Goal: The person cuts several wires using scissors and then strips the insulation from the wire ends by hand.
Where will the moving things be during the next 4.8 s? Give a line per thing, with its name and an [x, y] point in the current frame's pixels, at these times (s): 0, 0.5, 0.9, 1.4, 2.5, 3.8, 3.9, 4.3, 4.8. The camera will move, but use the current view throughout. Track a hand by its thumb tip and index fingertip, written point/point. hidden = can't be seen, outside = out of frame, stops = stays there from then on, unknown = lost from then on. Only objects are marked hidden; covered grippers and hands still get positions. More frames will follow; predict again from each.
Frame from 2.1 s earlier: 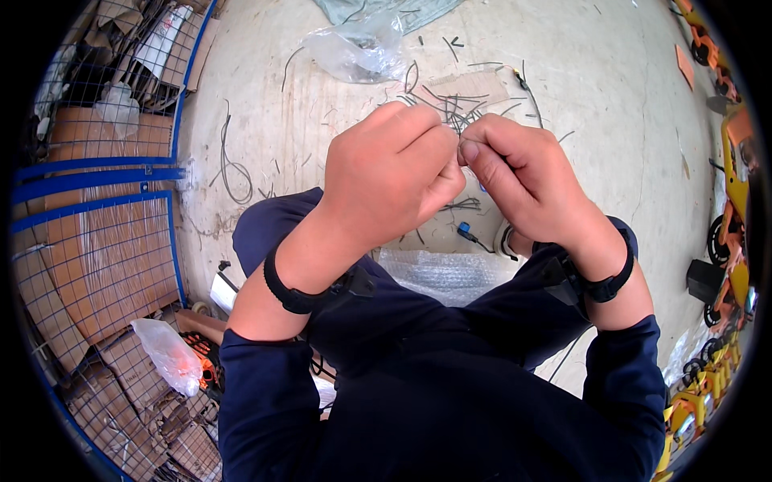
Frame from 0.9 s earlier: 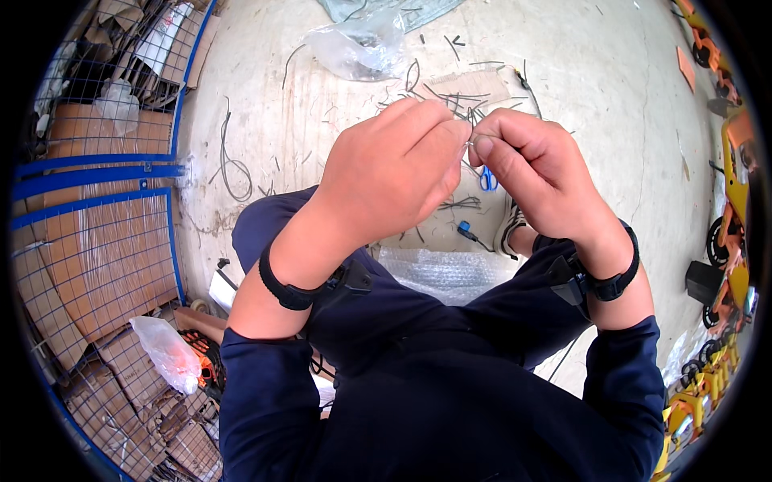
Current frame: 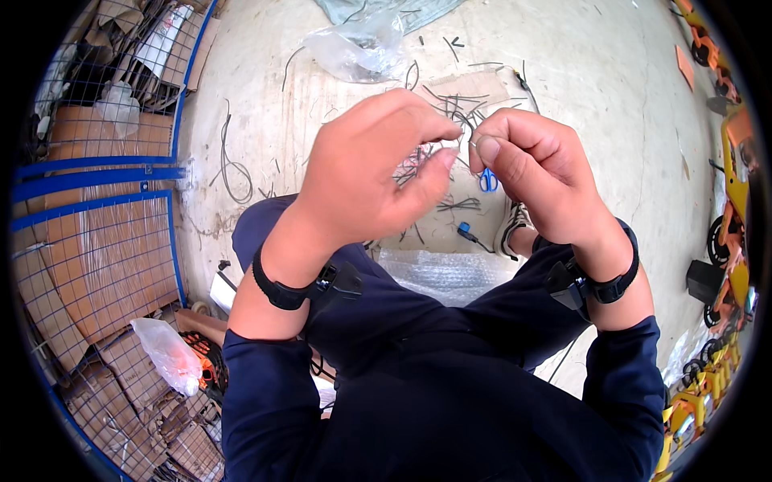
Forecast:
short thin black wire: [472, 139] [465, 146] [460, 143] [465, 152] [471, 150] [465, 142] [464, 141] [455, 150] [458, 151]
left hand: [437, 150]/[448, 131] [434, 153]/[452, 139] [426, 141]/[434, 133] [454, 134]/[459, 120] [437, 147]/[462, 135] [444, 137]/[459, 122] [440, 136]/[453, 119] [426, 144]/[448, 128] [435, 134]/[450, 125]
right hand: [488, 148]/[477, 167] [477, 154]/[473, 165] [477, 152]/[469, 162] [479, 162]/[474, 170] [484, 154]/[471, 163] [477, 150]/[460, 155] [476, 150]/[458, 155] [467, 166]/[450, 168] [471, 170]/[452, 179]

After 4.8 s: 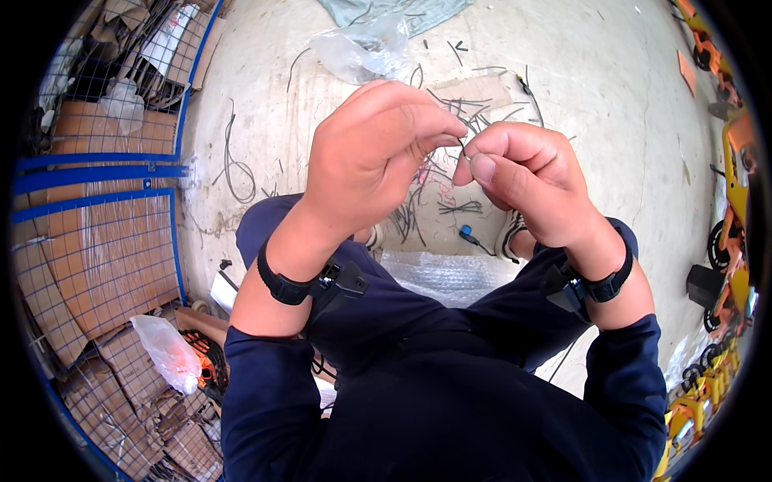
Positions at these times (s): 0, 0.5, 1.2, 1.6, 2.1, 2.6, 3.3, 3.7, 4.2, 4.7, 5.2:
short thin black wire: [464, 149] [483, 131] [481, 139] [484, 136] [477, 140] [482, 135] [476, 143] [480, 151] [473, 138] [472, 143] [467, 147]
left hand: [441, 133]/[456, 124] [464, 140]/[477, 122] [456, 139]/[470, 133] [461, 144]/[473, 134] [450, 149]/[469, 138] [459, 144]/[464, 131] [446, 149]/[459, 143] [468, 140]/[474, 116] [453, 146]/[455, 141] stops
right hand: [477, 168]/[458, 176] [494, 144]/[490, 139] [495, 156]/[487, 154] [498, 148]/[484, 155] [492, 149]/[485, 156] [503, 140]/[487, 160] [490, 148]/[482, 161] [496, 151]/[487, 177] [486, 154]/[476, 152] [493, 140]/[478, 153] [481, 156]/[472, 169]

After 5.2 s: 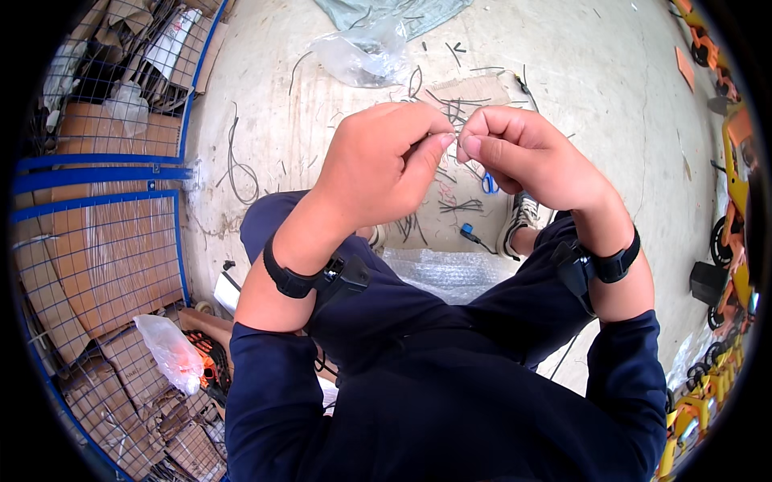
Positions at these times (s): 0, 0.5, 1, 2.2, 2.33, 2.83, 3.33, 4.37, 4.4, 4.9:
short thin black wire: [457, 137] [453, 136] [451, 133] [451, 132] [453, 128] [465, 114] [459, 118] [470, 124] [469, 125] [467, 111]
left hand: [441, 139]/[443, 133] [438, 133]/[440, 132] [437, 129]/[439, 127] [432, 122]/[436, 119] [435, 120]/[438, 111] [450, 126]/[456, 114] [439, 134]/[450, 125] [433, 117]/[429, 115] [438, 117]/[436, 115] [442, 118]/[447, 109]
right hand: [471, 145]/[464, 158] [462, 144]/[451, 150] [461, 143]/[446, 143] [461, 143]/[442, 145] [465, 142]/[449, 143] [477, 126]/[473, 123] [471, 136]/[472, 133] [482, 130]/[467, 138] [481, 131]/[466, 140] [485, 122]/[475, 118]

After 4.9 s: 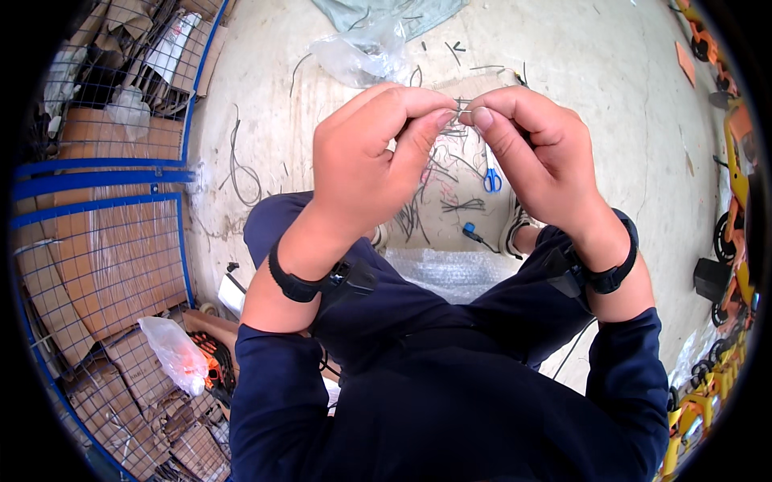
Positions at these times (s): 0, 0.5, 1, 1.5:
short thin black wire: [463, 111] [483, 93] [449, 115] hidden
left hand: [439, 118]/[444, 109] [424, 91]/[425, 92] [435, 90]/[448, 96] [422, 171]/[419, 183]
right hand: [482, 121]/[472, 117] [499, 102]/[492, 98] [461, 123]/[451, 124] [496, 172]/[502, 168]

